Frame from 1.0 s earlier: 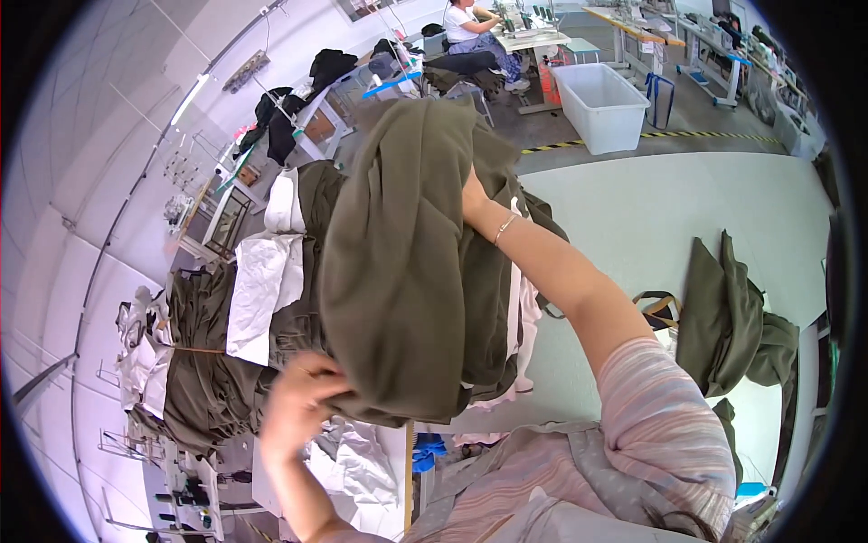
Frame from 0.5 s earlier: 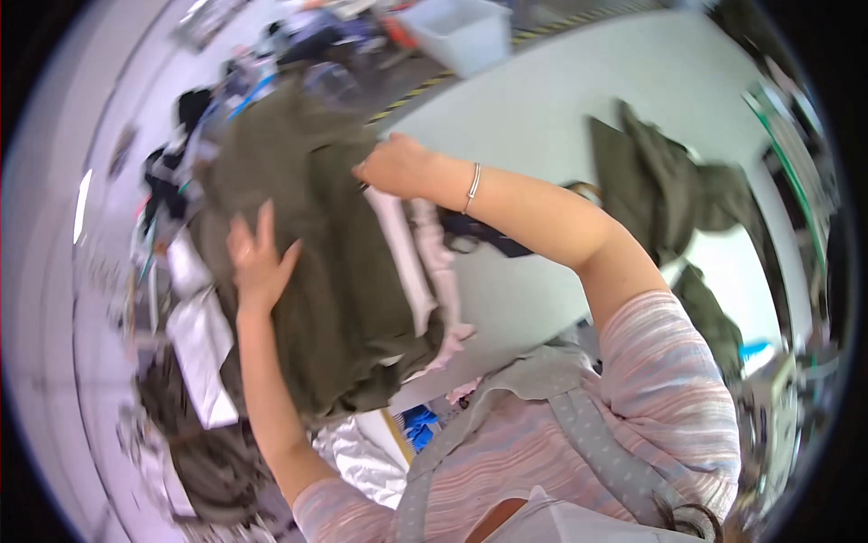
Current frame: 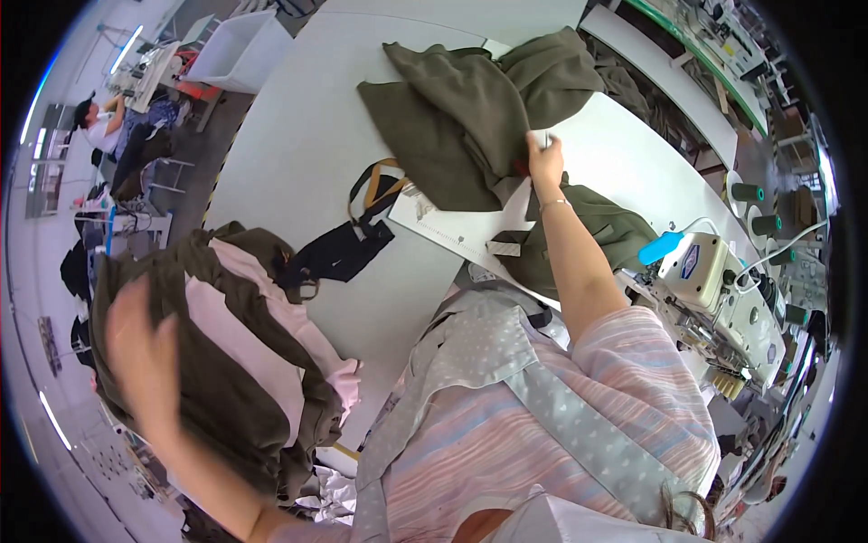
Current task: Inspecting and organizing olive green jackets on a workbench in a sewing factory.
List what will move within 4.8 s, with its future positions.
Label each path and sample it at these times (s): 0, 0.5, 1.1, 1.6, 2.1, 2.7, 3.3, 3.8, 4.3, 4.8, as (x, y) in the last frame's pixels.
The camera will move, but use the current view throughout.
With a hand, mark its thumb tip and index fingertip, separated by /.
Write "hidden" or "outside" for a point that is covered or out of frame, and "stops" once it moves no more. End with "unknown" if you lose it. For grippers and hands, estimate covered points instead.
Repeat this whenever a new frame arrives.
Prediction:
olive green jacket: (454, 129) (411, 55) (366, 103) (110, 235) (378, 214) (349, 195) (357, 223) (370, 216) (248, 201) (309, 257)
olive green jacket: (553, 75) (571, 59) (585, 50) (443, 6) (538, 108) (490, 129) stops
small metal thread snips: hidden hidden hidden hidden hidden (361, 245) (399, 273) hidden hidden hidden
left hand: (164, 323)/(143, 283) (290, 82)/(306, 67) (228, 113)/(237, 89) (176, 255)/(176, 232) (308, 264)/(292, 235) (357, 251)/(356, 241) (361, 270)/(359, 254) (346, 262)/(339, 238) (40, 279)/(35, 273) (121, 310)/(126, 302)
right hand: (532, 135)/(547, 142) (404, 53)/(406, 34) (463, 28)/(464, 29) unknown

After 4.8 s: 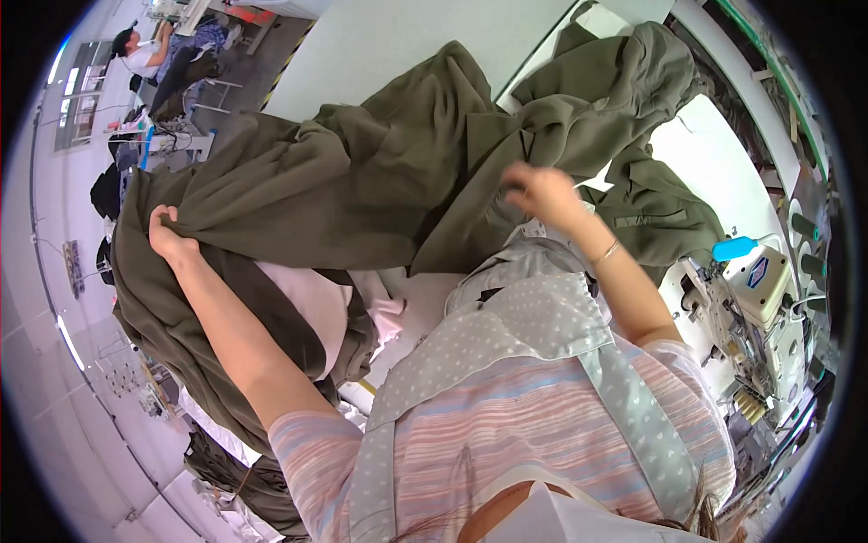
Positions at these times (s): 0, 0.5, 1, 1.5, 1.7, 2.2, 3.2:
olive green jacket: (373, 176) (393, 179) (412, 166) (399, 161) (389, 155) (395, 159) (431, 70)
small metal thread snips: hidden hidden hidden (536, 181) (526, 177) (522, 163) hidden
left hand: (155, 212)/(163, 204) (159, 207)/(164, 210) (323, 154)/(332, 141) (501, 156)/(497, 147) (496, 151)/(491, 141) (500, 155)/(500, 146) (322, 200)/(293, 182)
right hand: (516, 200)/(514, 184) (448, 271)/(445, 264) (508, 121)/(520, 118) (531, 154)/(526, 174) (519, 146)/(514, 167) (521, 141)/(519, 160) outside

